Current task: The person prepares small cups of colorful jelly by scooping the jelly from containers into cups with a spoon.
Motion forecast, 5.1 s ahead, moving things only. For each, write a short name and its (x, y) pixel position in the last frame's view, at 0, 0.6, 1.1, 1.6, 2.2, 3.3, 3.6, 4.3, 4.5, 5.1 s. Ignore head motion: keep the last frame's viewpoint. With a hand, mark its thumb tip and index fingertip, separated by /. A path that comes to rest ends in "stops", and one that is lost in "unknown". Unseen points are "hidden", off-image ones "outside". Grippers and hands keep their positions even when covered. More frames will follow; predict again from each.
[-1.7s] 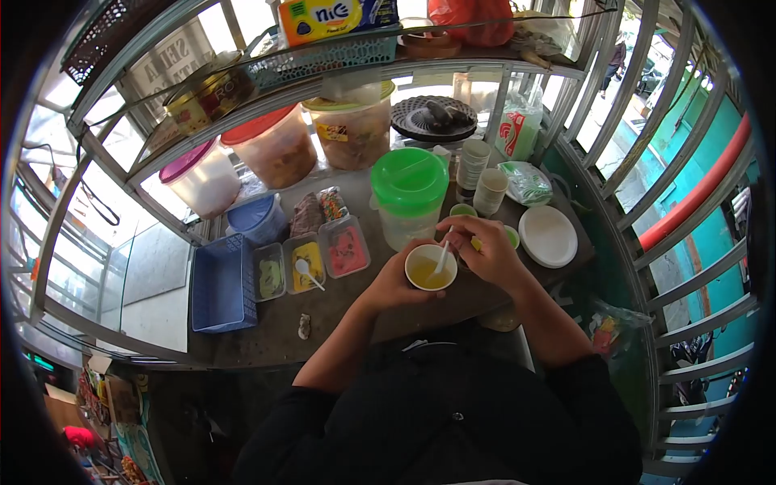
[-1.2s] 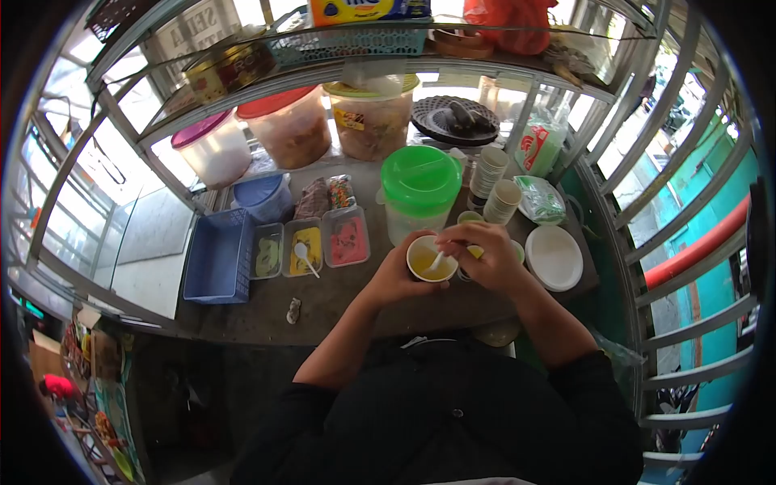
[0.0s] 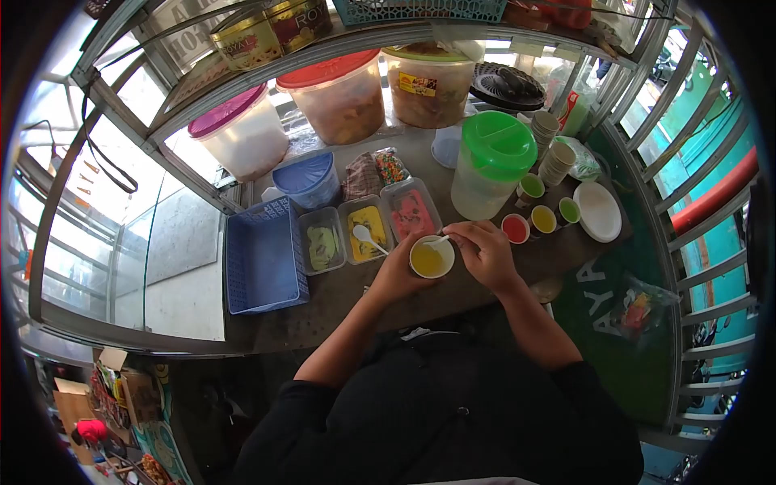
paper cup with yellow liquid: (432, 257) (442, 259) (466, 252) (461, 257) (466, 256) (460, 265) (457, 268) (457, 266) (457, 265) (424, 282)
white plastic spoon: (436, 241) (453, 255) (477, 238) (473, 246) (479, 250) (475, 260) (473, 248) (473, 249) (471, 251) (440, 265)
left hand: (441, 280)/(430, 235) (452, 283)/(442, 240) (478, 273)/(463, 234) (471, 273)/(453, 239) (485, 266)/(450, 244) (469, 273)/(448, 253) (464, 270)/(444, 253) (464, 269)/(443, 253) (461, 270)/(442, 255) (440, 283)/(410, 276)
right hand: (457, 236)/(449, 228) (466, 249)/(460, 240) (489, 232)/(485, 222) (540, 177)/(535, 166) (509, 135)/(498, 132) (492, 275)/(483, 260) (472, 252)/(463, 248) (479, 245)/(472, 244) (476, 247)/(471, 252) (448, 261)/(437, 262)

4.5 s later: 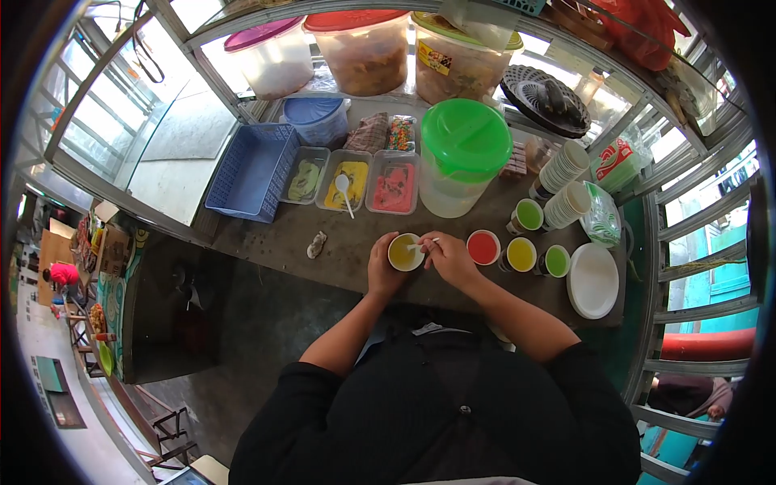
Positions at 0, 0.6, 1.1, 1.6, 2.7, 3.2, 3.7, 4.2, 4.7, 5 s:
paper cup with yellow liquid: (406, 252) (365, 252) (288, 234) (291, 225) (284, 210) (291, 201) (288, 202) (286, 201) (286, 197) (278, 195)
white plastic spoon: (420, 245) (377, 242) (302, 235) (303, 230) (296, 215) (304, 205) (300, 206) (299, 206) (301, 203) (277, 192)
white plastic spoon: (346, 193) (346, 193) (344, 193) (350, 175) (368, 186) (324, 184) (304, 183) (362, 189) (350, 196) (350, 196)
left hand: (410, 260)/(395, 235) (380, 261)/(356, 240) (308, 240)/(284, 228) (302, 238)/(282, 213) (296, 222)/(280, 197) (300, 216)/(287, 187) (299, 215)/(284, 185) (295, 216)/(282, 185) (294, 211)/(279, 180) (287, 209)/(270, 179)
right hand: (426, 243)/(420, 246) (384, 241)/(379, 237) (345, 217)/(347, 211) (363, 173)/(360, 173) (384, 180)/(375, 182) (342, 172)/(330, 177) (311, 176)/(303, 179) (360, 190)/(358, 186) (287, 215)/(292, 197) (296, 190)/(289, 199)

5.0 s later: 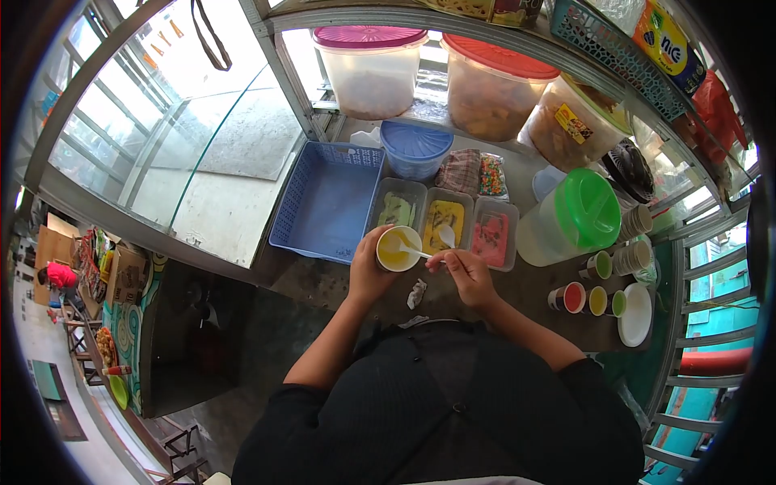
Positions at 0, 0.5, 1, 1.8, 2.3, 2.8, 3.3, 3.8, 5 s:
paper cup with yellow liquid: (398, 249) (389, 238) (390, 240) (435, 260) (506, 292) (535, 318) (539, 322) (551, 320) (554, 315)
white plastic spoon: (416, 252) (423, 244) (420, 250) (456, 260) (531, 296) (563, 319) (574, 325) (585, 326) (578, 317)
left hand: (406, 264)/(389, 228) (402, 255)/(377, 218) (404, 257)/(379, 218) (443, 273)/(428, 233) (503, 305)/(506, 268) (529, 328)/(538, 299) (536, 332)/(541, 304) (542, 328)/(554, 302) (548, 327)/(557, 297)
right hand: (447, 255)/(430, 262) (464, 260)/(453, 265) (450, 293)/(449, 287) (473, 279)/(472, 270) (550, 299)/(543, 297) (579, 319)/(572, 316) (589, 332)/(582, 329) (595, 334)/(592, 333) (600, 319)/(588, 321)

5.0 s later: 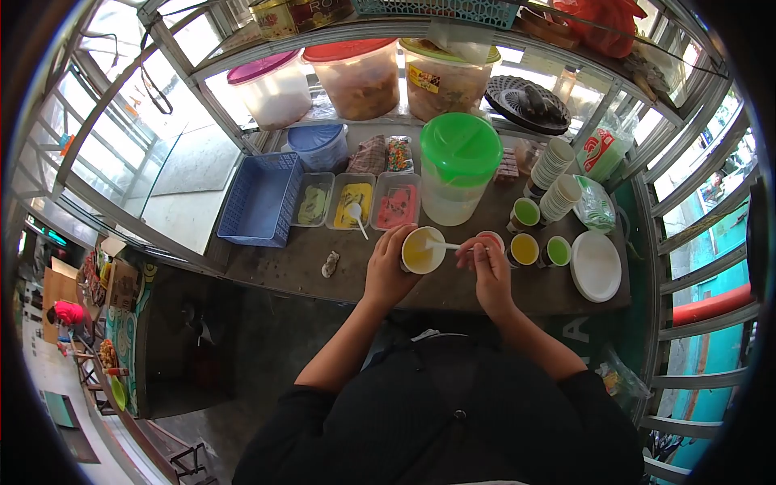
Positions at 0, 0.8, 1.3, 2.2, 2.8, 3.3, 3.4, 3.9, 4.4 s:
paper cup with yellow liquid: (423, 250) (429, 258) (429, 254) (436, 254) (421, 244) (419, 248) (418, 252) (400, 267) (389, 270)
white plastic spoon: (444, 245) (442, 254) (441, 256) (454, 248) (449, 247) (442, 250) (438, 253) (415, 257) (404, 263)
left hand: (425, 265)/(413, 227) (430, 269)/(424, 234) (432, 265)/(422, 230) (448, 266)/(427, 229) (434, 260)/(412, 221) (439, 268)/(414, 224) (436, 272)/(412, 230) (415, 284)/(398, 252) (400, 289)/(390, 255)
right hand: (475, 245)/(463, 250) (460, 262)/(458, 258) (467, 251)/(459, 254) (478, 256)/(473, 255) (488, 242)/(473, 245) (454, 255)/(449, 242) (456, 243)/(451, 226) (492, 122)/(480, 133) (477, 123)/(471, 131)

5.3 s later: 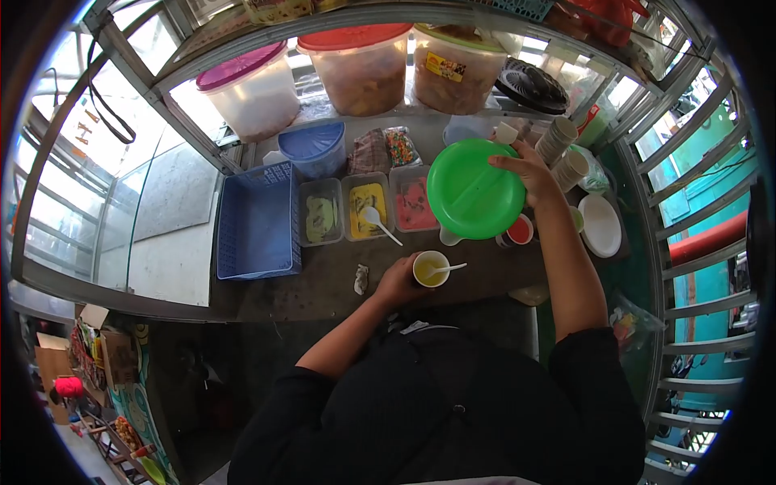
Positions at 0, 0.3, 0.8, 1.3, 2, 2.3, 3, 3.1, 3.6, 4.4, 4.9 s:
paper cup with yellow liquid: (430, 269) (429, 270) (421, 276) (413, 275) stops
white plastic spoon: (446, 268) (445, 267) (434, 268) (421, 269) (421, 276) stops
plastic pitcher with green lid: (477, 189) (470, 198) (461, 209) (452, 216) (447, 224) stops
left hand: (431, 289)/(426, 255) (427, 291)/(423, 254) (424, 292)/(417, 260) (422, 294)/(405, 259) (425, 299)/(407, 258) (421, 297)/(408, 255) stops
right hand: (491, 159)/(487, 139) (486, 169)/(483, 149) (474, 184)/(478, 161) (462, 196)/(468, 172) (455, 209)/(463, 181) stops

